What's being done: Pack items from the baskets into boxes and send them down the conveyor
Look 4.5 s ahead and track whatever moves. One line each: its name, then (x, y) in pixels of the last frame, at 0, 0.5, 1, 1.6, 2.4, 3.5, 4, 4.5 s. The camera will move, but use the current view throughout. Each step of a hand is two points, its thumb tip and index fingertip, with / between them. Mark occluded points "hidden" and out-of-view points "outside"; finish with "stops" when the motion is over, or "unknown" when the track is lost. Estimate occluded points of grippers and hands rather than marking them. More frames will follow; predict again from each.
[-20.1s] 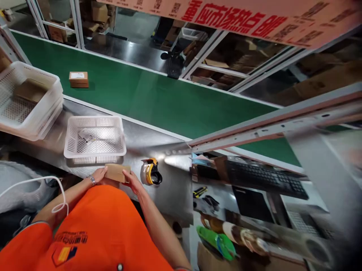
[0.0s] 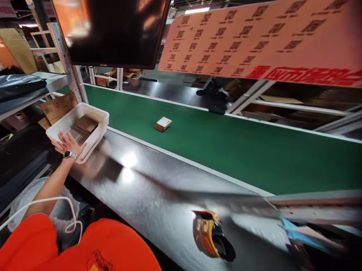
white plastic basket: (78, 128) (99, 136) (125, 145) (153, 193) (149, 193) stops
brown folding cardboard box: (87, 124) (109, 133) (137, 144) (162, 202) (162, 211) (168, 214) (163, 210) (161, 208)
yellow and black tape dispenser: (212, 236) (212, 236) (231, 234) (222, 232) stops
small dark packaged item: hidden hidden hidden hidden (167, 193) (175, 196) (169, 197) (161, 198)

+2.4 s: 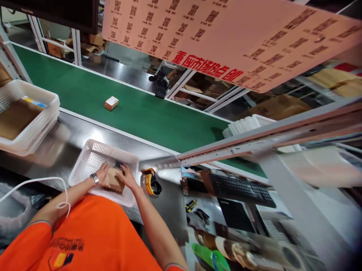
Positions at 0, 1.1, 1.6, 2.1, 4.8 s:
brown folding cardboard box: (114, 179) (118, 180) (115, 178) (113, 177) (97, 156)
small dark packaged item: (118, 165) (124, 165) (120, 167) (114, 170) (101, 154)
left hand: (109, 186)/(111, 167) (109, 186)/(116, 172) (106, 186)/(114, 166) (104, 180)/(108, 172) (90, 153)/(98, 158)

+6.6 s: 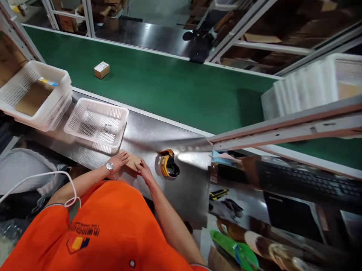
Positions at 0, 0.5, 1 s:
left hand: (123, 164)/(130, 161) (128, 171)/(131, 165) (124, 170)/(128, 164)

